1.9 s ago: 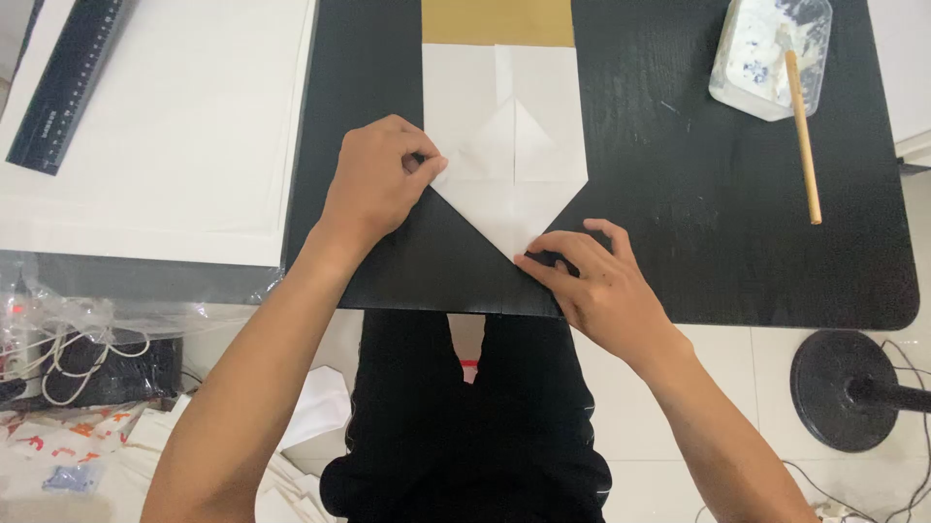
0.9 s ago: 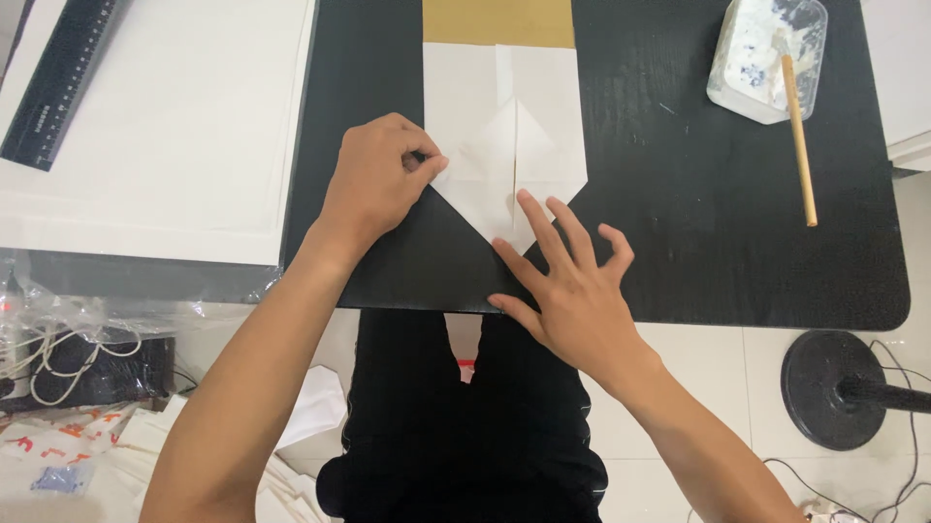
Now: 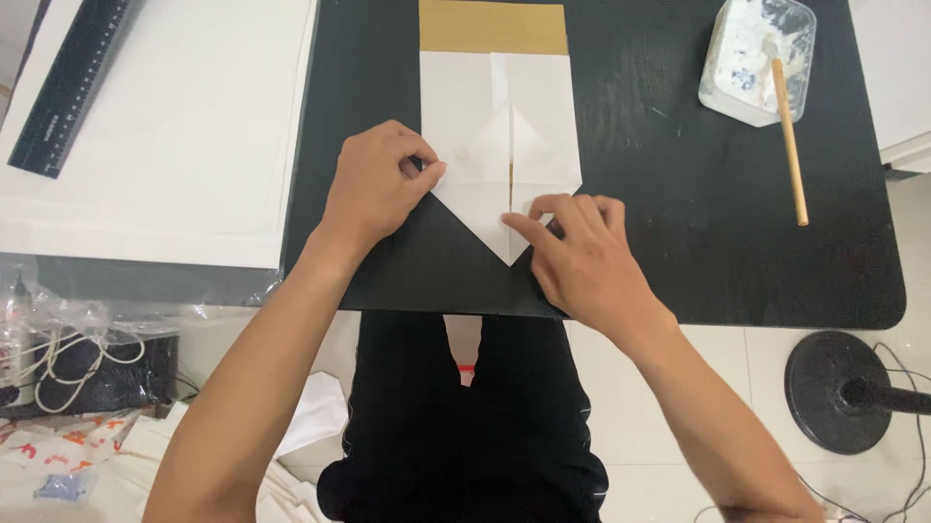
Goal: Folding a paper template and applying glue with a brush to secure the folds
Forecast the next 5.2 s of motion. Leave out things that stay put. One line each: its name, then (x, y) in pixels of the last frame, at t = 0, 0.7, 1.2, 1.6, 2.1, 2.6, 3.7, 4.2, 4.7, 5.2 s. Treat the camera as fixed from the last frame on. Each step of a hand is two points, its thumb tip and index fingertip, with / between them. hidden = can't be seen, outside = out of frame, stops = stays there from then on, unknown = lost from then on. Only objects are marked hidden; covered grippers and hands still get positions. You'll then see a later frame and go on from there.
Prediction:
right hand: (540, 246)/(511, 224) (541, 227)/(532, 226) (592, 197)/(565, 158) (593, 182)/(569, 160) (483, 250)/(511, 208) (465, 255)/(526, 213) (472, 256)/(528, 210) (461, 258)/(529, 199) (549, 143)/(540, 117) (498, 101)/(482, 100)

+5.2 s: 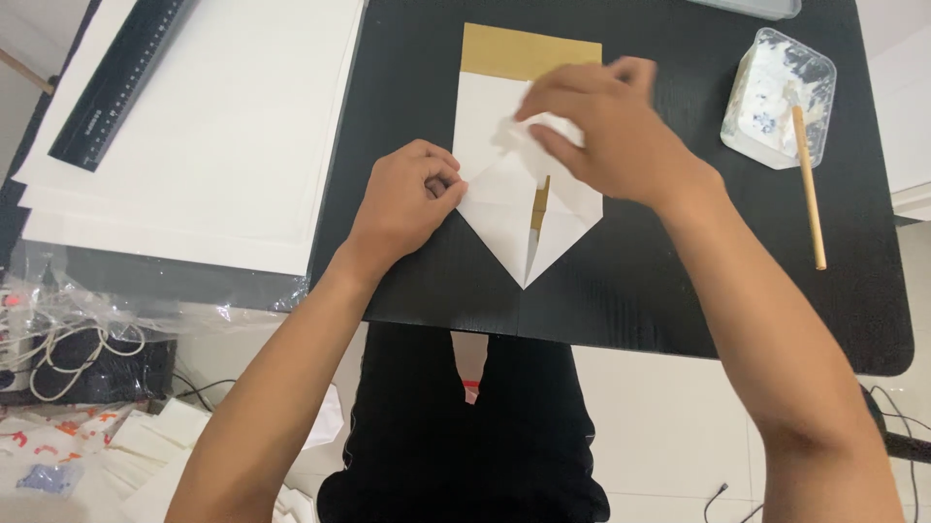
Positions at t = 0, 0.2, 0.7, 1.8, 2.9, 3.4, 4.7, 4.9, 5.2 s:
left hand: (461, 185)/(458, 200) (462, 187)/(457, 199) (460, 188)/(459, 194) (462, 186)/(456, 193) (561, 139)/(557, 127) (554, 128)/(558, 138) (582, 186)/(584, 164) (580, 180)/(582, 159) (588, 202)/(589, 178)
right hand: (537, 129)/(521, 127) (475, 158)/(479, 169) (486, 169)/(499, 176) (610, 201)/(604, 193) (601, 205)/(598, 200) (602, 202)/(598, 208) stops

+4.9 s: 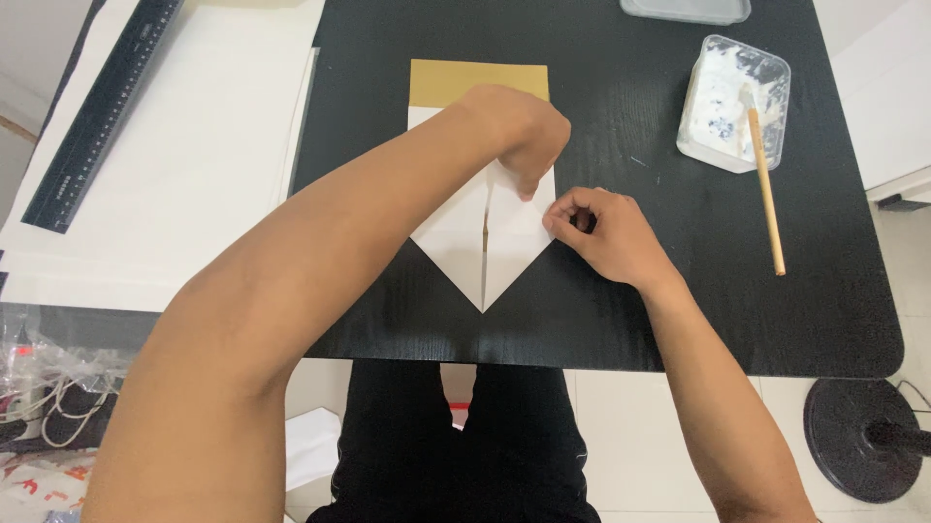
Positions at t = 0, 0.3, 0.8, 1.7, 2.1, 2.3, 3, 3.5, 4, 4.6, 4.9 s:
left hand: (525, 198)/(529, 177) (533, 220)/(538, 196) (517, 194)/(522, 160) (503, 163)/(497, 139) (504, 154)/(490, 138) (492, 134)/(483, 130) (423, 209)/(430, 196) stops
right hand: (549, 222)/(551, 226) (552, 221)/(549, 229) (549, 222)/(552, 229) (550, 220)/(551, 227) (550, 221)/(551, 226) (550, 220)/(550, 226) (554, 219)/(550, 214) (531, 195)/(527, 188) (490, 153)/(486, 152) stops

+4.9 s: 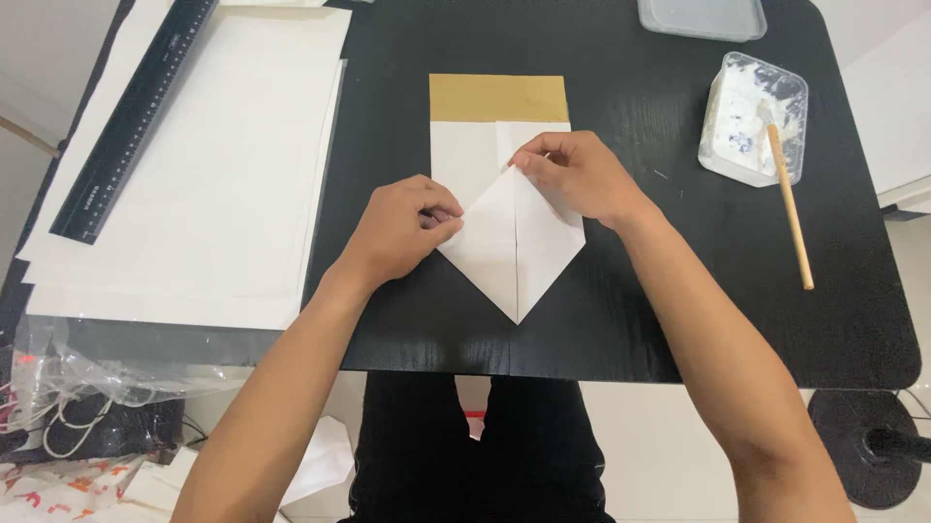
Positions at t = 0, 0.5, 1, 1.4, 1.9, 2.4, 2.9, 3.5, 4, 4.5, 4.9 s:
left hand: (454, 224)/(463, 216) (463, 225)/(461, 218) (470, 216)/(467, 209) (472, 211)/(474, 203) (475, 204)/(477, 204) (475, 208)/(475, 203) (473, 210)/(473, 203) (473, 211)/(466, 206) (471, 212)/(468, 206) (466, 212)/(471, 203) (464, 207)/(470, 204)
right hand: (519, 162)/(514, 164) (570, 222)/(565, 202) (560, 218)/(558, 209) (559, 217)/(558, 206) (554, 210)/(554, 202) (553, 212)/(551, 209) (553, 207)/(551, 203) (475, 215)/(473, 207) (491, 201)/(497, 195) (498, 198)/(504, 192) (560, 199)/(550, 190)

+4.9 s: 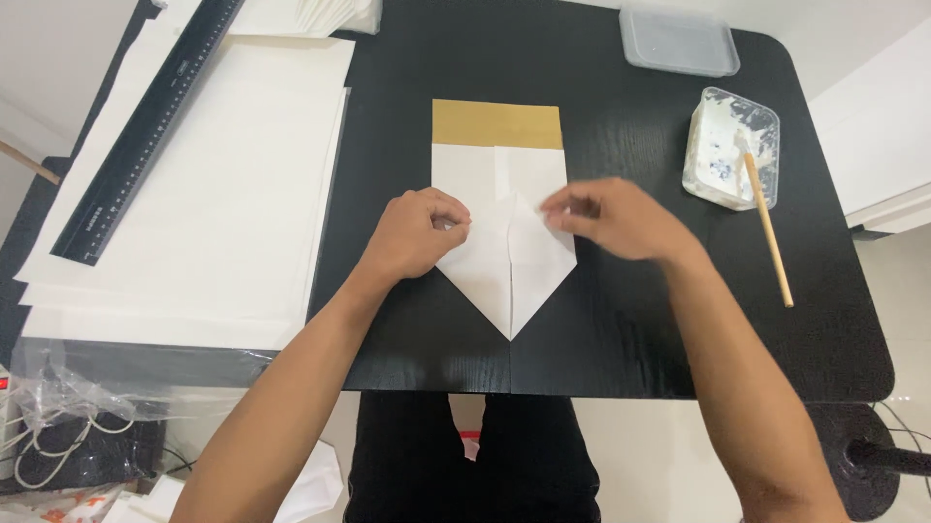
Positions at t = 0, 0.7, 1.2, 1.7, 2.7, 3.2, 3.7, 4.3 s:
left hand: (465, 229)/(470, 226) (470, 234)/(462, 227) (493, 225)/(482, 190) (540, 238)/(550, 210) (514, 197)/(525, 171) (469, 229)/(470, 210) (467, 236)/(471, 225) (469, 234)/(481, 226)
right hand: (558, 222)/(547, 214) (551, 235)/(545, 231) (555, 246)/(552, 237) (555, 244)/(551, 237) (556, 243)/(550, 236) (554, 240)/(550, 234) (547, 236)/(541, 229) (546, 236)/(537, 228)

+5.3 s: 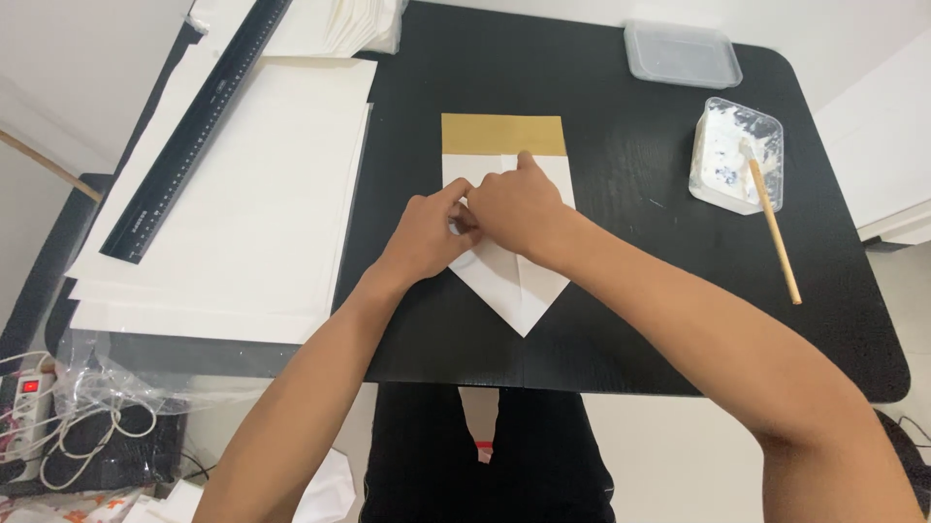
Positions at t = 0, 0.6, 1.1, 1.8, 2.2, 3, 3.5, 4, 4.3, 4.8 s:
left hand: (485, 235)/(480, 211) (481, 236)/(480, 221) (483, 237)/(491, 223) (486, 235)/(493, 222) (489, 234)/(496, 223) (485, 234)/(496, 227) (506, 243)/(514, 213) (549, 238)/(554, 220) (546, 237)/(555, 228) (540, 239)/(543, 229)
right hand: (495, 217)/(493, 216) (517, 223)/(524, 208) (555, 233)/(554, 227) (551, 235)/(545, 228) (538, 217)/(530, 211) (558, 238)/(548, 233) (559, 237)/(548, 227) (558, 241)/(560, 190) stops

